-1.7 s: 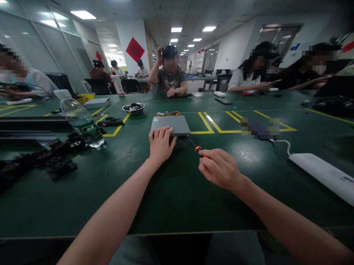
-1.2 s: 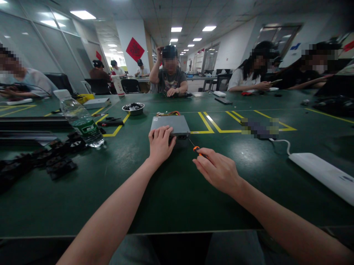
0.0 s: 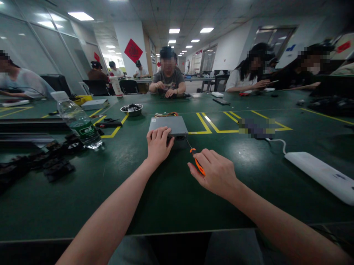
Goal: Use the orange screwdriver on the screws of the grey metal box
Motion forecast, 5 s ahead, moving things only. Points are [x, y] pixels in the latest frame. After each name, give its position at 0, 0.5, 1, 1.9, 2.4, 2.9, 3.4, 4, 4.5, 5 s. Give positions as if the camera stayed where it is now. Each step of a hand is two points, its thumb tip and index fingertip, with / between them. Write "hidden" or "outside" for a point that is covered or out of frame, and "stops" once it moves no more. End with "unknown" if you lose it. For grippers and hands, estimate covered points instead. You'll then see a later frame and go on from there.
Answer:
orange and black screwdriver: [194, 153] [194, 154] [193, 154] [194, 155] [193, 156] [192, 156] [192, 156] [191, 160] [183, 159] [181, 159]
right hand: [264, 161]/[267, 157] [266, 163]/[267, 162] [264, 163]/[265, 159] [265, 163]/[267, 162] [265, 163]/[265, 161] [264, 165]/[264, 162] [264, 165]/[264, 162] [264, 167]/[262, 161] [259, 165]/[256, 159] [257, 164]/[251, 158]

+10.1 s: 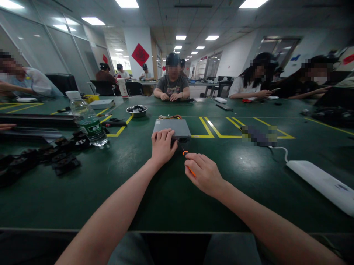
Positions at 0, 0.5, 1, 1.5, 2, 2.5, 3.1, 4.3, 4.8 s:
orange and black screwdriver: [186, 155] [200, 154] [200, 153] [204, 149] [198, 152] [198, 153] [199, 154] [202, 152] [199, 154]
right hand: [259, 164]/[257, 164] [276, 160]/[275, 161] [275, 158]/[274, 159] [280, 151]/[282, 148] [271, 160]/[271, 159] [274, 161]/[272, 157] [272, 161]/[272, 162] [277, 159]/[276, 156] [272, 157]/[275, 153]

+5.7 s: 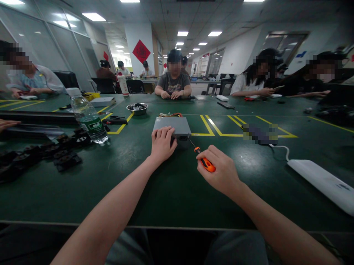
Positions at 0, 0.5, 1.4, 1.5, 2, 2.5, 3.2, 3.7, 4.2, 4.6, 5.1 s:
orange and black screwdriver: [199, 152] [199, 152] [197, 153] [196, 153] [196, 153] [189, 155] [188, 153] [185, 150] [184, 150] [185, 148] [183, 151]
left hand: [246, 136]/[247, 127] [246, 137]/[247, 127] [247, 136]/[247, 126] [247, 136]/[247, 127] [248, 136]/[247, 127] [247, 136]/[247, 127] [247, 136]/[247, 127] [246, 137]/[247, 126] [243, 135]/[246, 135] [243, 132]/[244, 135] [246, 136]/[247, 125]
right hand: [273, 158]/[272, 159] [272, 161]/[270, 158] [266, 160]/[267, 151] [268, 161]/[267, 157] [266, 162]/[265, 159] [262, 165]/[259, 159] [264, 159]/[263, 150] [261, 162]/[252, 159] [260, 162]/[253, 159] [262, 160]/[257, 154] [262, 162]/[254, 158]

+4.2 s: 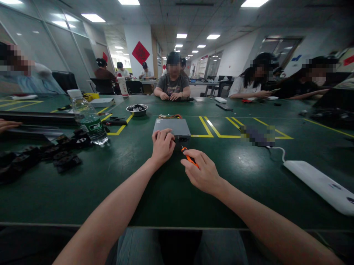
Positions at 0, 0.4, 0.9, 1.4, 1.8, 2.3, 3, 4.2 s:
left hand: [242, 137]/[246, 136] [243, 133]/[244, 136] [246, 137]/[247, 126] [246, 137]/[247, 128] unknown
right hand: [260, 164]/[253, 160] [262, 161]/[257, 155] [262, 163]/[254, 159] [260, 161]/[256, 160] [258, 163]/[256, 159] [261, 160]/[256, 157] [262, 159]/[257, 155] [261, 160]/[258, 152]

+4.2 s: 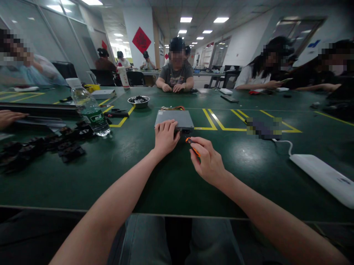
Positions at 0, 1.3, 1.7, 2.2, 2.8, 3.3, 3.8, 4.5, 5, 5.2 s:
orange and black screwdriver: [190, 143] [201, 140] [206, 140] [204, 140] [202, 140] [202, 140] [203, 140] [203, 139] [203, 139] [201, 141]
right hand: [265, 151]/[262, 143] [275, 153]/[274, 153] [279, 150]/[277, 149] [275, 149]/[276, 148] [275, 152]/[270, 147] [275, 152]/[275, 146] [275, 151]/[276, 147] [276, 150]/[273, 146] [275, 149]/[275, 143] [274, 151]/[270, 150]

